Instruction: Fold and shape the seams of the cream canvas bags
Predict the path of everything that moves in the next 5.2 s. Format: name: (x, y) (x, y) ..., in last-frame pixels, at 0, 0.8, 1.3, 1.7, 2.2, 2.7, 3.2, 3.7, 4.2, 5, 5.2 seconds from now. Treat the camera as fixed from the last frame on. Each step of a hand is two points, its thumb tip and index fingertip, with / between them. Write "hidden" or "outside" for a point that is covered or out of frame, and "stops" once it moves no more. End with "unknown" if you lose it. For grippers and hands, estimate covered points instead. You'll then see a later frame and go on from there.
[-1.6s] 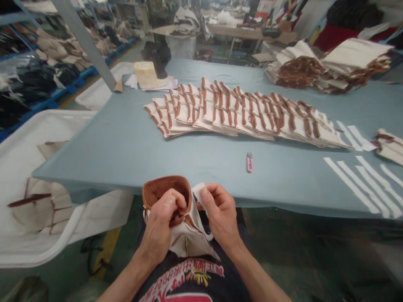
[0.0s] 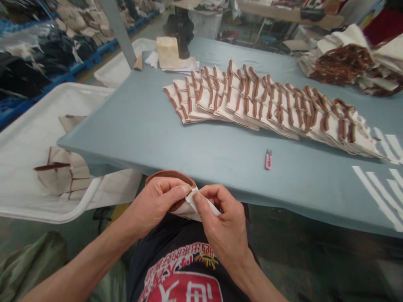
cream canvas bag with brown lining: (178, 197) (176, 197) (186, 195) (186, 195) (182, 198) (184, 199) (190, 202) (193, 226) (190, 225) (196, 223) (196, 226)
white fabric strip: (198, 201) (203, 202) (208, 200) (207, 200) (205, 204) (202, 211) (198, 217) (189, 232) (187, 231) (202, 232) (201, 234)
left hand: (192, 188)/(186, 207) (190, 187)/(191, 204) (196, 200)/(199, 197) (195, 197)/(198, 198) (189, 195)/(196, 200) (192, 200)/(192, 206) (194, 199)/(193, 208) (193, 212)/(187, 220) (195, 207)/(185, 216) (201, 215)/(197, 217) (196, 216)/(189, 216)
right hand: (197, 194)/(197, 201) (195, 191)/(196, 195) (198, 191)/(200, 195) (196, 191)/(198, 195) (194, 194)/(198, 197) (196, 199)/(197, 201) (202, 202)/(198, 201) (194, 211)/(202, 217) (197, 203)/(201, 215) (198, 216)/(212, 216) (199, 216)/(210, 218)

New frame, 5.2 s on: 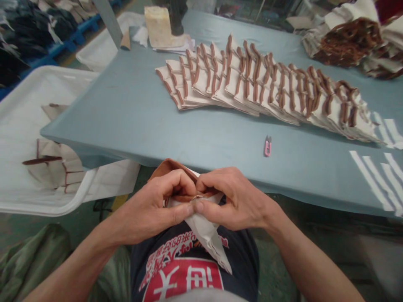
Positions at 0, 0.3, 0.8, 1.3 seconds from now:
cream canvas bag with brown lining: (194, 213) (198, 210) (201, 211) (203, 216)
white fabric strip: (199, 221) (200, 214) (204, 210) (206, 216)
left hand: (194, 204)/(186, 204) (186, 191)/(189, 196) (191, 186)/(187, 190) (189, 195)/(189, 201)
right hand: (197, 203)/(209, 205) (201, 204)/(200, 206) (194, 199)/(199, 197) (195, 205)/(200, 204)

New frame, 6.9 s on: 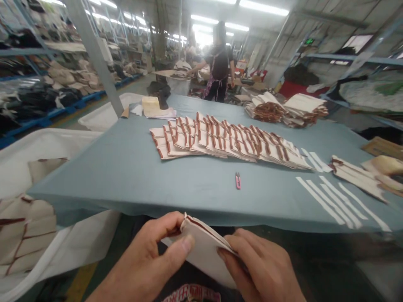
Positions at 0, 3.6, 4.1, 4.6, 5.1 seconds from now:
cream canvas bag with brown lining: (205, 250) hidden hidden (228, 204) (189, 236)
white fabric strip: hidden (293, 137) (284, 131) (253, 148) (200, 207)
right hand: (223, 249)/(220, 254) (285, 137)/(288, 138) (283, 131)/(283, 133) (255, 148)/(240, 149) (209, 214)/(198, 217)

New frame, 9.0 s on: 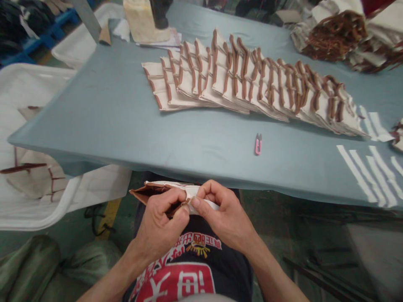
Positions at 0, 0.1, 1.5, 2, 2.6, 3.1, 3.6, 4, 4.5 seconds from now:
cream canvas bag with brown lining: (176, 199) (177, 199) (183, 223) (185, 217) (183, 213) (184, 220) (190, 219) (184, 225) (192, 222)
white fabric strip: (205, 202) (205, 202) (207, 252) (206, 236) (203, 240) (204, 248) (202, 253) (202, 257) (208, 267)
left hand: (183, 206)/(181, 220) (183, 206)/(182, 220) (187, 215)/(191, 228) (176, 206)/(193, 207) (178, 211)/(199, 216) (177, 192)/(174, 223) (187, 209)/(169, 230) (191, 233)/(174, 229) (194, 219)/(174, 240)
right hand: (190, 199)/(200, 206) (190, 199)/(200, 205) (178, 226)/(200, 207) (199, 205)/(214, 208) (198, 203)/(196, 208) (206, 207)/(204, 219) (202, 211)/(199, 217) (197, 217)/(196, 222) (199, 224)/(213, 235)

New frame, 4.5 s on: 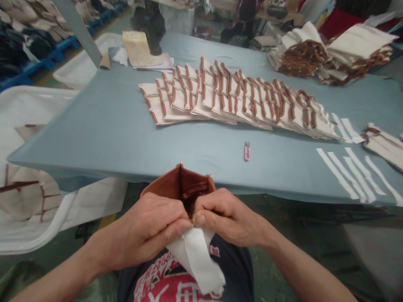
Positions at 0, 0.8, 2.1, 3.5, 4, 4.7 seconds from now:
cream canvas bag with brown lining: (187, 222) (187, 229) (206, 243) (180, 219) (169, 222) (167, 218)
white fabric strip: (201, 260) (194, 270) (146, 269) (154, 248) (144, 253) (142, 249)
left hand: (188, 219)/(172, 240) (192, 223)/(171, 248) (203, 231)/(188, 202) (182, 196)/(183, 204) (174, 198)/(171, 207) (174, 193)/(167, 205)
right hand: (192, 221)/(206, 234) (198, 229)/(201, 238) (217, 227)/(228, 215) (195, 196)/(200, 201) (184, 194)/(190, 202) (178, 189)/(186, 197)

